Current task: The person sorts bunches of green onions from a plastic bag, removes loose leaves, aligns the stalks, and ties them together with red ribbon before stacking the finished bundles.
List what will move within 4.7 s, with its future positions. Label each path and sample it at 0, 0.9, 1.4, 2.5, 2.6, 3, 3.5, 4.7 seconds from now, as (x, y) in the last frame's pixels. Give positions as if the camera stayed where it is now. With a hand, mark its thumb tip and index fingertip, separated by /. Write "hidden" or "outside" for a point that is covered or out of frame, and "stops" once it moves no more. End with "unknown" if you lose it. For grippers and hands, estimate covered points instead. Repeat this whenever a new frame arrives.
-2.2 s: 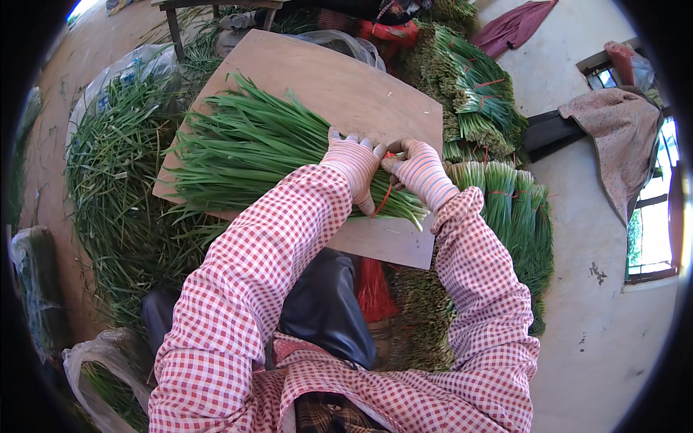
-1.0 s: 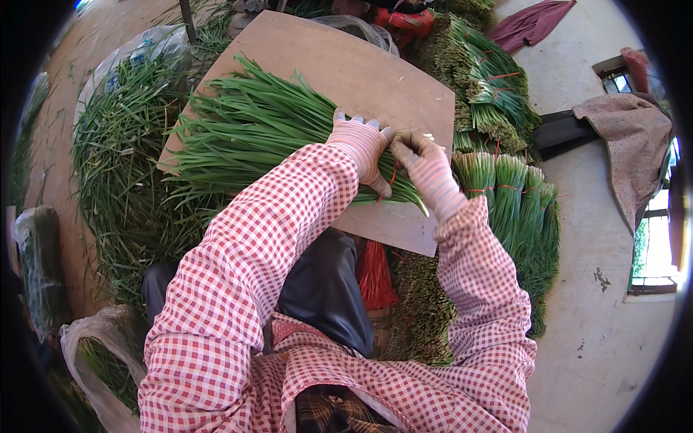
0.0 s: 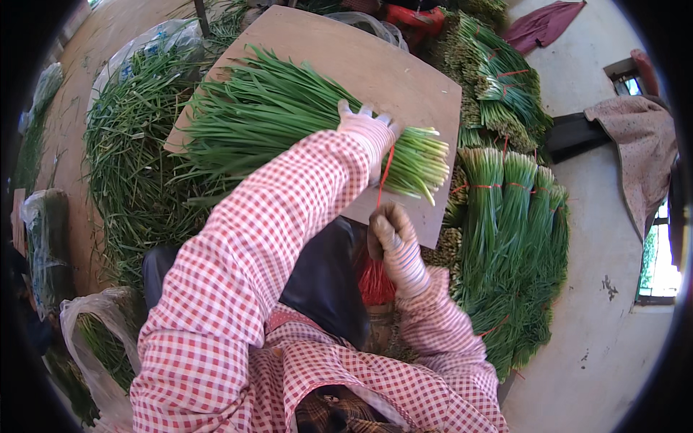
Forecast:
large bunch of green onions: (314, 128) (328, 124) (389, 157) (444, 63) (397, 38) (308, 145) (303, 135) (296, 144)
red ribbon: (388, 168) (388, 190) (388, 201) hidden hidden hidden (379, 166) (382, 169)
left hand: (374, 178)/(400, 126) (360, 171)/(387, 123) (404, 237)/(373, 189) (371, 125)/(385, 126) (402, 144)/(403, 131) (434, 241)/(445, 208) (351, 188)/(371, 125) (376, 186)/(379, 133)
right hand: (385, 216)/(379, 218) (384, 177)/(387, 123) (410, 188)/(394, 190) (398, 161)/(406, 123) (403, 157)/(424, 112) (371, 177)/(369, 123) (372, 189)/(392, 128) (400, 147)/(394, 167)

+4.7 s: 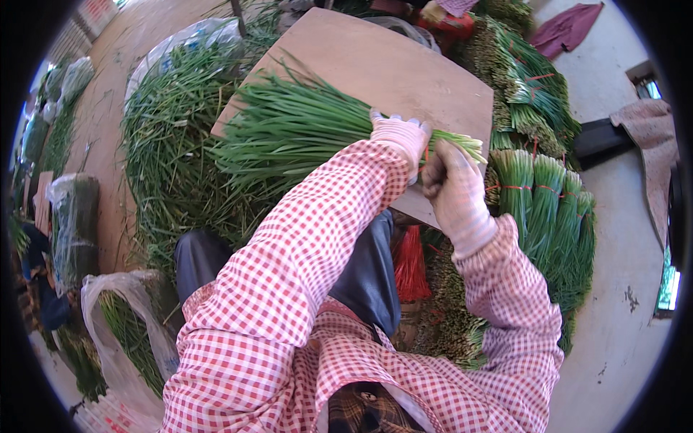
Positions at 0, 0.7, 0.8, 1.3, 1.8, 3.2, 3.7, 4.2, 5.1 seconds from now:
large bunch of green onions: (341, 135) (343, 136) (342, 134) (273, 132) (190, 199) (228, 188) (206, 166) (175, 155) (249, 196)
red ribbon: (423, 160) (426, 160) (423, 175) (322, 189) (236, 264) (257, 263) (245, 216) (215, 180) (272, 286)
left hand: (416, 179)/(419, 130) (365, 211)/(376, 182) (341, 242)/(347, 222) (281, 258)/(281, 208) (177, 230)/(191, 197) (198, 197)/(214, 172) (175, 174)/(179, 155) (143, 164)/(161, 143) (223, 216)/(218, 184)
right hand: (442, 140)/(436, 158) (434, 200)/(447, 140) (425, 179)/(428, 115) (333, 193)/(317, 172) (262, 246)/(260, 220) (287, 285)/(269, 266) (322, 320)/(319, 306) (319, 311)/(315, 296) (281, 183)/(291, 143)

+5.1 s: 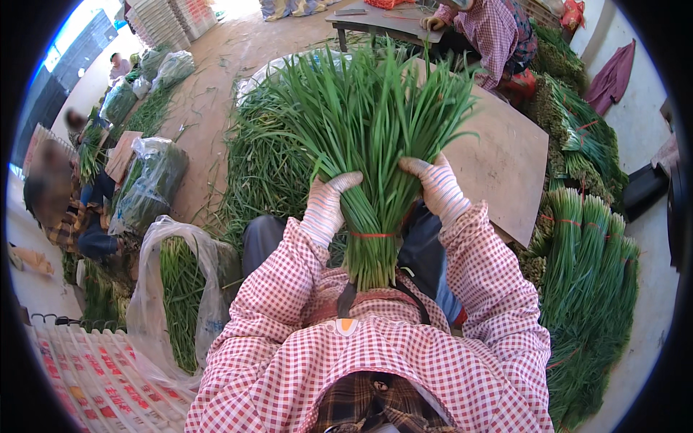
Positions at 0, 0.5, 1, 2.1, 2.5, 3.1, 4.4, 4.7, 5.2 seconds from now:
large bunch of green onions: (375, 168) (409, 112) (537, 226) (567, 324) (567, 314) (567, 314) (567, 314) hidden hidden
red ribbon: (379, 235) (469, 150) (543, 301) (551, 324) (566, 313) (566, 313) (566, 313) hidden hidden
red ribbon: hidden hidden hidden hidden hidden hidden hidden (471, 187) (449, 166)
left hand: (355, 173)/(351, 156) (377, 83)/(402, 94) (550, 187)/(553, 199) (452, 171)/(445, 161) (478, 235)/(509, 210) (485, 232)/(517, 216) (495, 236)/(509, 212) (372, 147)/(370, 121) (283, 191)/(273, 175)
right hand: (405, 158)/(409, 140) (490, 203)/(508, 175) (544, 335)/(543, 291) (547, 333)/(545, 339) (528, 287)/(545, 277) (421, 372)/(424, 369) (497, 304)/(494, 298) (506, 147)/(501, 144) (445, 161)/(460, 134)

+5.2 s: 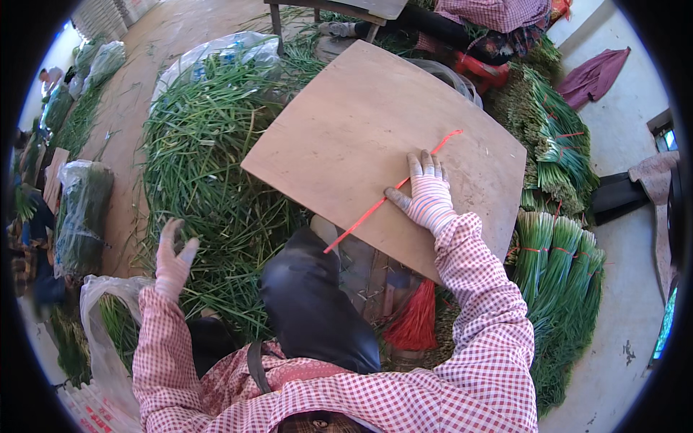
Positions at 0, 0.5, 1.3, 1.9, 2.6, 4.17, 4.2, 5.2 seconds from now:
red ribbon: (394, 189) (378, 232) stops
clear plastic bag of green onions: (114, 325) (114, 325) (117, 334) (119, 335) (129, 341) stops
small bunch of green onions: hidden hidden (118, 320) (117, 318) (123, 344) (107, 332) (110, 340) (195, 21)
left hand: (187, 248)/(174, 226) (250, 405)/(248, 393) (94, 304)/(85, 304) (123, 315)/(105, 305) (144, 330)/(116, 316) (106, 327)/(132, 283) (108, 330)/(123, 294) (219, 94)/(264, 35)
right hand: (388, 192)/(411, 153) (191, 251)/(178, 230) (85, 276)/(91, 277) (120, 304)/(120, 293) (120, 319)/(119, 299) (121, 339)/(111, 347) (140, 363)/(128, 369) (173, 132)/(192, 33)

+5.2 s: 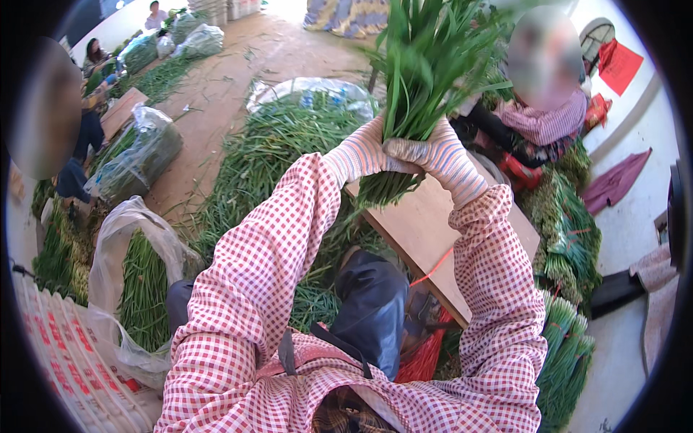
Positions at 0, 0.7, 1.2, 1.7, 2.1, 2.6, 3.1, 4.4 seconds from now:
small bunch of green onions: (417, 97) (314, 134) (239, 107) (241, 112) (255, 76) (200, 266) (233, 334) (228, 333)
handful of loose leaves and scraps: hidden hidden hidden hidden hidden hidden (275, 264) (242, 289)
left hand: (411, 139)/(422, 115) (310, 203)/(321, 189) (271, 262)/(250, 227) (265, 221)/(268, 222) (211, 228)/(281, 235) (206, 268)/(223, 256) (237, 389)/(244, 360) (236, 378)/(234, 351)
right hand: (386, 143)/(402, 97) (330, 17)/(334, 24) outside outside (220, 114)/(236, 89) (231, 331)/(203, 314) (293, 253)/(259, 247) (247, 312)/(245, 309)

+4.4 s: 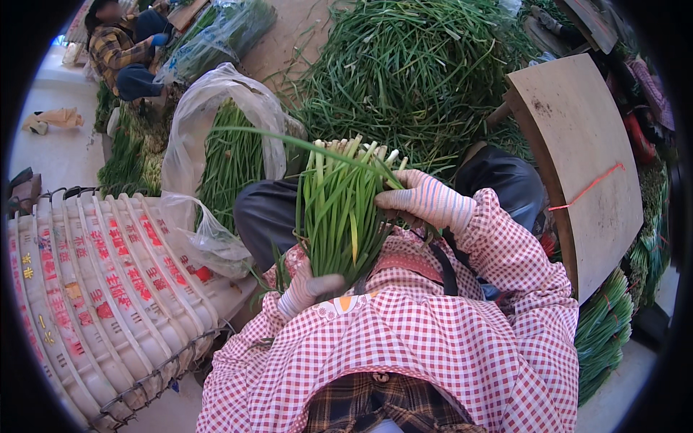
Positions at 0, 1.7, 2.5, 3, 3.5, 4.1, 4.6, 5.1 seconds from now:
small bunch of green onions: (341, 222) (359, 223) (356, 220) (366, 222) (374, 229) (353, 225) hidden hidden
handful of loose leaves and scraps: (374, 168) (369, 153) (369, 134) (367, 155) (363, 168) (430, 115) (365, 144) (376, 152)
left hand: (341, 280)/(342, 243) (365, 274)/(343, 231) (357, 271)/(347, 235) (365, 271)/(351, 235) (367, 264)/(365, 243) (337, 283)/(339, 252) unknown
right hand: (377, 199)/(371, 193) (377, 207)/(372, 172) (385, 138)/(389, 134) (367, 183)/(365, 166) (375, 181)/(374, 170) (424, 129)/(427, 128) (366, 166)/(359, 158) (376, 174)/(369, 164)

